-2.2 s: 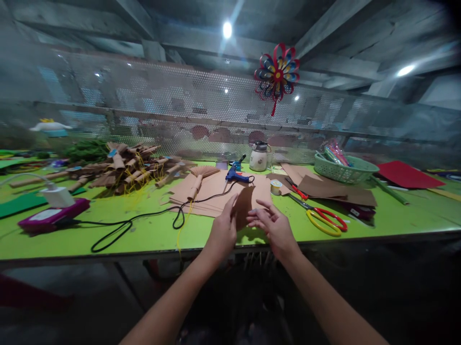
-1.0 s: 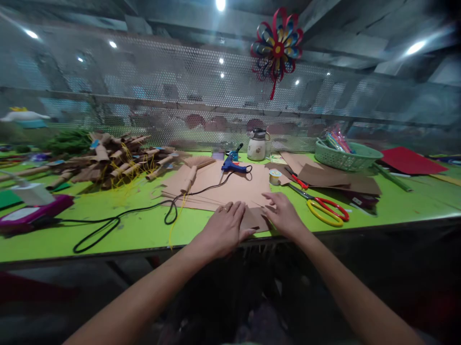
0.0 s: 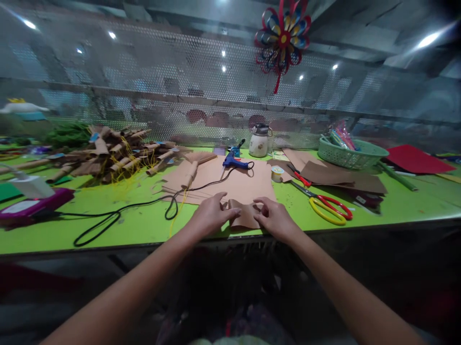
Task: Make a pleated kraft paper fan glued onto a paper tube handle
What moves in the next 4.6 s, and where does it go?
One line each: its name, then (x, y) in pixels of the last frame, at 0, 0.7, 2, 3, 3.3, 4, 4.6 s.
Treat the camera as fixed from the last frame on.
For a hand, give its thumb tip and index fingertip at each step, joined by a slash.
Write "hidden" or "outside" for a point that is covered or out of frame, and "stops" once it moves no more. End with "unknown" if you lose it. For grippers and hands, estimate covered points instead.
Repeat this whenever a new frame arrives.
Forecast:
brown kraft paper strip: (243, 215) (249, 209) (239, 211) (234, 209) (235, 218) (234, 227) (238, 223)
left hand: (239, 210)/(227, 194) (240, 206)/(228, 179) (227, 212)/(210, 186) (224, 215)/(203, 191) (224, 219)/(222, 210) (231, 220)/(230, 223) (236, 218)/(235, 216)
right hand: (257, 215)/(252, 202) (270, 202)/(272, 188) (280, 190)/(265, 212) (249, 220)/(250, 224) (251, 217)/(255, 227) (247, 225)/(251, 233) (247, 222)/(246, 230)

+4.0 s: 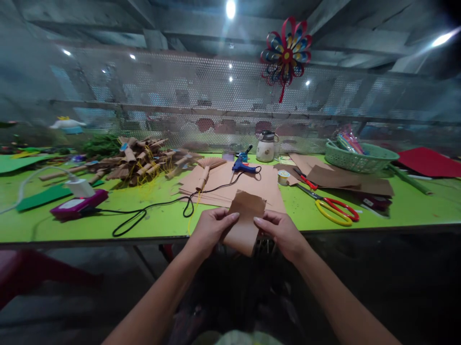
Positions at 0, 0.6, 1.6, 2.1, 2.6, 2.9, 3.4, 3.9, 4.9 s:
brown kraft paper strip: (244, 222) (248, 219) (251, 216) (251, 219) (251, 220) (255, 225) (251, 234) (248, 211) (258, 294)
left hand: (242, 216)/(241, 219) (246, 213)/(245, 213) (243, 216)/(243, 223) (245, 220)/(243, 227) (245, 220)/(242, 229) (248, 225)/(249, 224) (252, 210)/(247, 216) (247, 190)/(243, 190) (241, 215)/(248, 213)
right hand: (256, 220)/(259, 228) (256, 217)/(255, 226) (259, 216)/(263, 227) (263, 218)/(258, 224) (266, 215)/(263, 226) (268, 220)/(266, 233) (269, 220)/(264, 221) (259, 192)/(262, 194) (281, 218)/(274, 219)

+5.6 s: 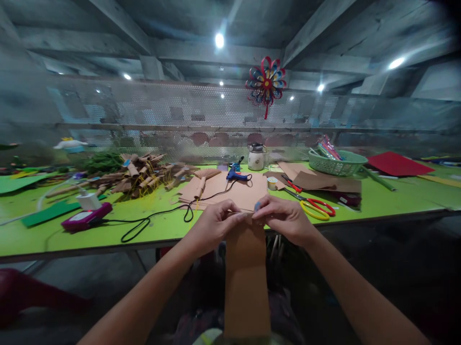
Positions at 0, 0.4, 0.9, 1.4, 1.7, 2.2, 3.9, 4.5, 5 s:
brown kraft paper strip: (247, 276) (243, 276) (242, 275) (232, 271) (227, 266) (223, 262) (231, 204) (229, 208) (230, 211)
left hand: (246, 216)/(240, 222) (246, 217)/(239, 223) (240, 219)/(234, 226) (235, 216)/(229, 224) (240, 218)/(238, 225) (234, 215)/(228, 223) (242, 227)/(239, 230) (229, 230)/(235, 229) (234, 230)/(233, 233)
right hand: (264, 220)/(255, 218) (250, 218)/(251, 224) (250, 218)/(257, 229) (252, 221)/(255, 229) (243, 222)/(245, 227) (252, 225)/(255, 232) (293, 183)/(294, 183) (293, 190)/(296, 190) unknown

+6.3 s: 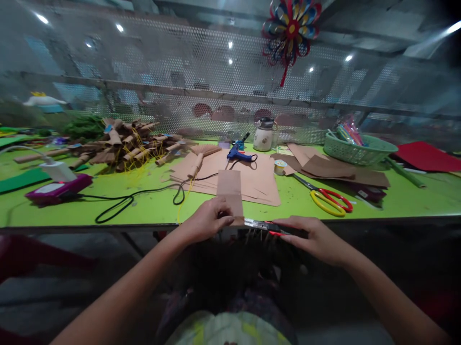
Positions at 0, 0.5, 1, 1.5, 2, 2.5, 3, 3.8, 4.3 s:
red and black utility knife: (271, 228) (274, 228) (271, 229) (269, 232) (269, 232) (267, 232) (271, 234) (269, 235) (274, 240)
left hand: (233, 217)/(231, 222) (233, 217)/(238, 216) (222, 241)/(231, 219) (224, 243)/(230, 219) (225, 242)/(230, 220) (224, 241)/(230, 218) (230, 244)/(235, 223) (229, 244)/(235, 223) (225, 242)/(231, 224)
right hand: (286, 237)/(273, 223) (283, 237)/(270, 223) (278, 236)/(266, 223) (275, 239)/(262, 225) (277, 241)/(264, 226) (273, 240)/(261, 227) (278, 241)/(266, 227) (277, 245)/(264, 230) (282, 251)/(268, 234)

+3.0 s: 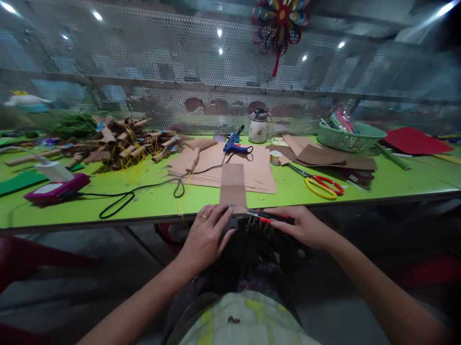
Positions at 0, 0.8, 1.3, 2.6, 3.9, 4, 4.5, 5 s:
red and black utility knife: (268, 218) (267, 219) (271, 224) (280, 213) (274, 215) stops
left hand: (231, 230)/(235, 211) (229, 230)/(234, 211) (226, 229)/(230, 212) (243, 218)/(248, 208) (238, 238)/(243, 200) (238, 237)/(242, 200) unknown
right hand: (275, 223)/(263, 213) (274, 227)/(262, 215) (278, 232)/(266, 218) (287, 219)/(276, 209) stops

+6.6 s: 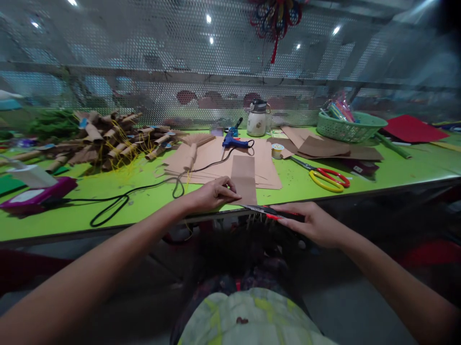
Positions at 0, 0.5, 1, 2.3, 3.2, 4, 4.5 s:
red and black utility knife: (274, 214) (291, 213) (282, 208) (267, 210) (269, 211) (284, 171) (279, 166)
left hand: (237, 199)/(244, 200) (237, 204)/(240, 200) (242, 201)/(240, 203) (228, 207)/(241, 203) unknown
right hand: (282, 221)/(271, 210) (304, 223)/(290, 209) (288, 215)/(277, 204) (276, 217)/(263, 207) (279, 219)/(265, 209) (289, 178)/(287, 170) (287, 172)/(286, 166)

